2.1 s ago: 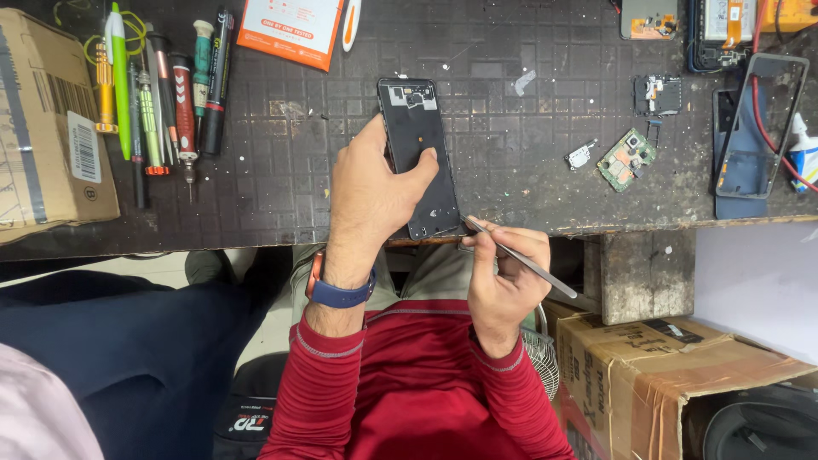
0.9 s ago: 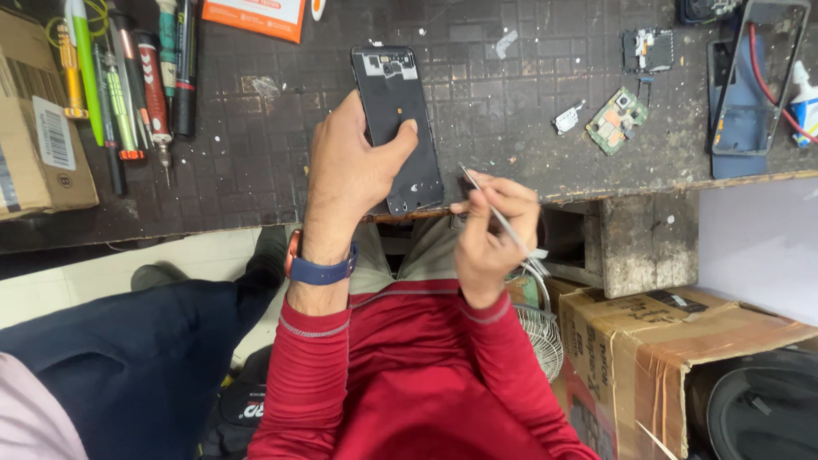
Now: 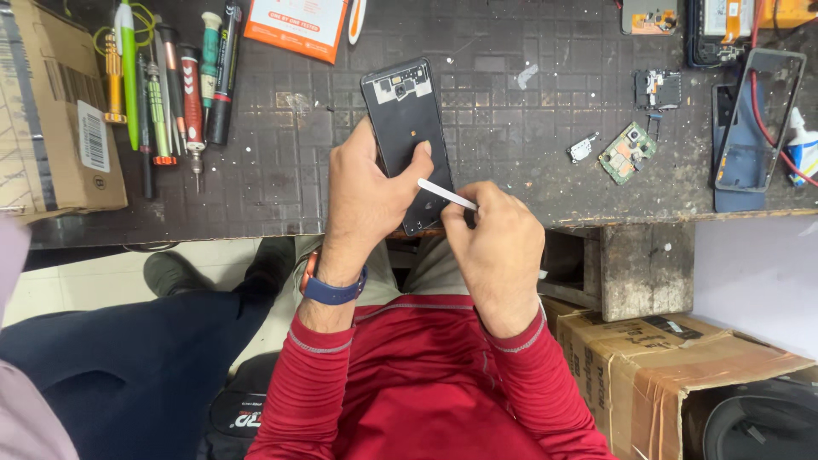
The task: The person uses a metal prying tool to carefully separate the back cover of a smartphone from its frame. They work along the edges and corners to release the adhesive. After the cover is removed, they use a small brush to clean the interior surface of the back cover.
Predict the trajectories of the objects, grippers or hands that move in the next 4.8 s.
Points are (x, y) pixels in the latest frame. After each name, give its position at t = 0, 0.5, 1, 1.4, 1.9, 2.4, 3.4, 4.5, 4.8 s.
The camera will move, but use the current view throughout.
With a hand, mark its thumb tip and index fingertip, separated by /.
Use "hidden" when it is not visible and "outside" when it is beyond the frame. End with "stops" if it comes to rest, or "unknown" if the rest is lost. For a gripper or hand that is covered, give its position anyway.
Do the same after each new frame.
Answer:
metal tweezers: (465, 202) (453, 193) (536, 175) (530, 178) (514, 247) (514, 243) (506, 246) (494, 260) (494, 259)
right hand: (452, 203)/(464, 199) (447, 196)/(457, 196) (529, 181)/(512, 182) (505, 188)/(503, 180) (483, 224)/(490, 216) (482, 221)/(496, 217) (476, 218)/(487, 217) (469, 224)/(482, 229) (469, 226)/(483, 233)

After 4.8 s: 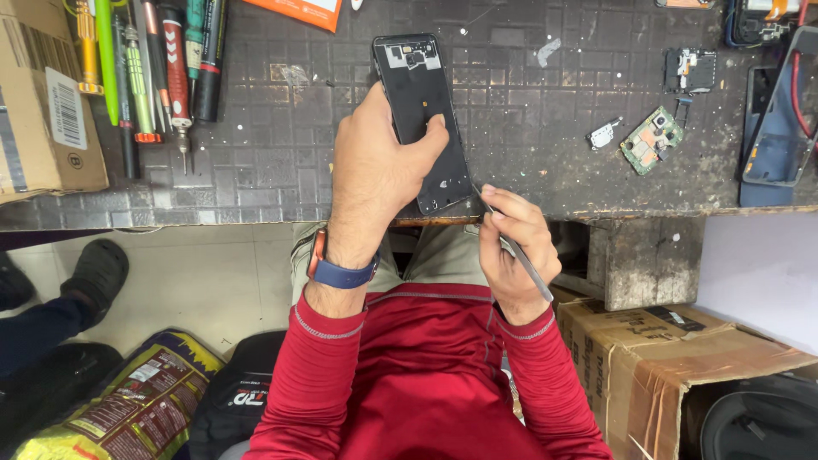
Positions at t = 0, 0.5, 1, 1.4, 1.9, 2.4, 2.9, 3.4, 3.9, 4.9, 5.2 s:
metal tweezers: (513, 245) (514, 243) (514, 241) (512, 243) (495, 245) (497, 243) (492, 225) (490, 225) (504, 233) (495, 218) (506, 232)
right hand: (486, 211)/(502, 218) (487, 206)/(503, 214) (487, 207)/(504, 214) (484, 207)/(502, 213) (477, 201)/(482, 206) (478, 203)/(485, 208) (478, 189)/(481, 192) (477, 189)/(479, 192) (480, 194)/(493, 205) (478, 183)/(485, 191) (480, 194)/(499, 205)

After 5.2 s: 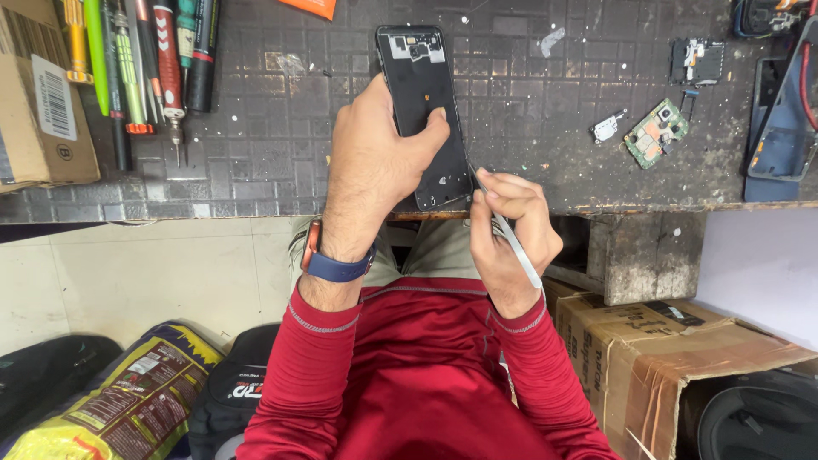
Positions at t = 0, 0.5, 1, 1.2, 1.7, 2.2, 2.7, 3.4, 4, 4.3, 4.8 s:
black smartphone: (424, 116) (424, 117) (424, 116) (425, 116) (423, 116) (420, 116) (417, 114) (417, 116) (422, 121) (432, 131) (432, 131)
metal tweezers: (504, 227) (503, 225) (496, 219) (498, 221) (494, 213) (498, 180) (466, 162) (500, 118) (495, 125) (520, 160) (538, 196)
left hand: (441, 110)/(425, 91) (442, 110)/(426, 93) (441, 112)/(426, 95) (443, 111)/(427, 92) (439, 112)/(425, 92) (440, 115)/(424, 93) (435, 119)/(419, 95) (435, 117)/(421, 92) (439, 123)/(428, 93) (448, 131)/(432, 116) (444, 129)/(430, 117)
right hand: (479, 188)/(497, 200) (477, 187)/(495, 199) (475, 184)/(484, 193) (477, 182)/(486, 190) (474, 178)/(483, 185) (489, 175)/(498, 160) (463, 162)/(476, 160) (497, 137)/(505, 141) (491, 145)/(494, 151) (517, 160)/(511, 162) (495, 178)/(514, 174)

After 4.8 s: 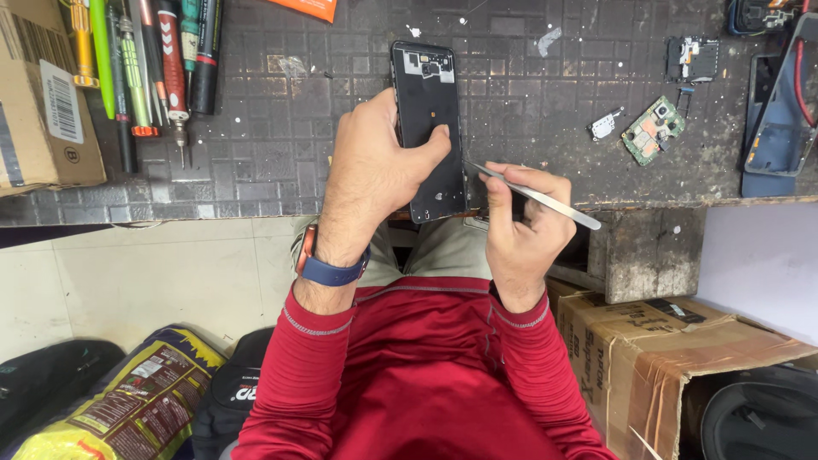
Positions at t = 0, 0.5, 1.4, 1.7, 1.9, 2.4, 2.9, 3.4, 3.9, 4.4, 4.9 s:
metal tweezers: (537, 195) (537, 194) (514, 220) (512, 221) (514, 219) (516, 218) (490, 228) (510, 228) (509, 229) (494, 229) (508, 232)
right hand: (494, 177)/(512, 174) (492, 174)/(512, 171) (479, 182)/(500, 191) (477, 187)/(496, 192) (478, 185)/(498, 191) (482, 183)/(500, 189) (467, 181)/(481, 191) (478, 179)/(497, 193) (475, 187)/(496, 200) (473, 180)/(486, 195) (475, 185)/(493, 201)

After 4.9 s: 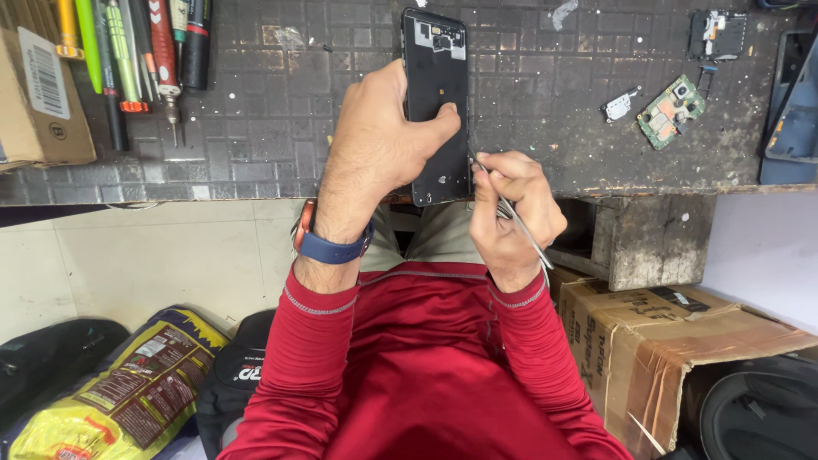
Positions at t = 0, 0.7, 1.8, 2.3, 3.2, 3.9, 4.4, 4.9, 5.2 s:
black smartphone: (437, 106) (435, 106) (420, 107) (420, 106) (420, 104) (421, 105) (417, 101) stops
metal tweezers: (513, 213) (507, 212) (471, 147) (502, 114) (514, 114) (468, 99) (568, 65) (492, 86) (466, 89)
left hand: (450, 105)/(438, 91) (450, 105)/(437, 88) (442, 116)/(427, 93) (441, 117)/(428, 88) (440, 112)/(425, 86) (438, 111)/(427, 90) (435, 107)/(422, 81) stops
right hand: (480, 163)/(498, 181) (478, 160)/(493, 176) (472, 136)/(478, 142) (467, 106)/(477, 103) (494, 109)/(501, 98) (463, 106)/(475, 104) (542, 78)/(526, 72) (459, 97)/(464, 96) (459, 92)/(470, 93)

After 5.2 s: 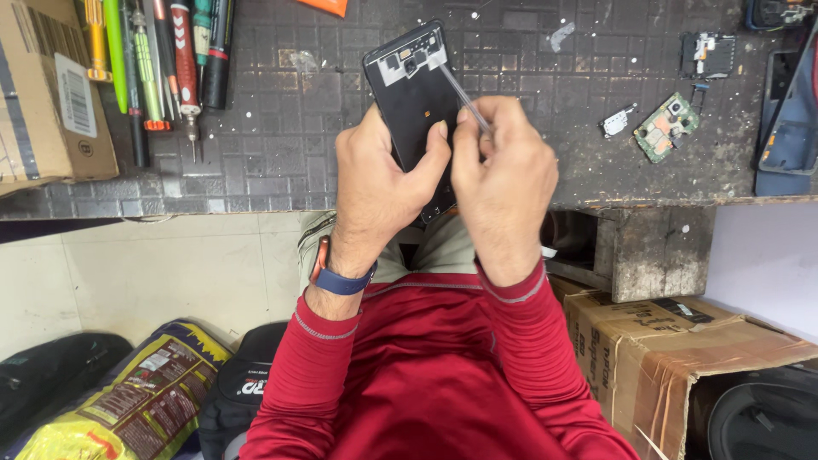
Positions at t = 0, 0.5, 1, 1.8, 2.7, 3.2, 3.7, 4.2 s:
black smartphone: (419, 121) (421, 119) (422, 119) (422, 118) (436, 119) (432, 114) (453, 118) (451, 119)
metal tweezers: (472, 107) (518, 75) (471, 126) (463, 113) (490, 101) (693, 73) (539, 121) (505, 102)
left hand: (442, 128)/(429, 103) (440, 123)/(426, 101) (442, 126)/(427, 104) (443, 129)/(428, 104) (450, 120)/(439, 95) (446, 115)/(435, 94) (466, 132)/(451, 110) (466, 126)/(454, 104)
right hand: (465, 110)/(476, 112) (514, 98)/(512, 97) (467, 126)/(477, 119) (465, 121)/(479, 116) (472, 120)/(490, 118) (648, 99)/(628, 86) (505, 134)/(511, 124) (499, 122)/(506, 127)

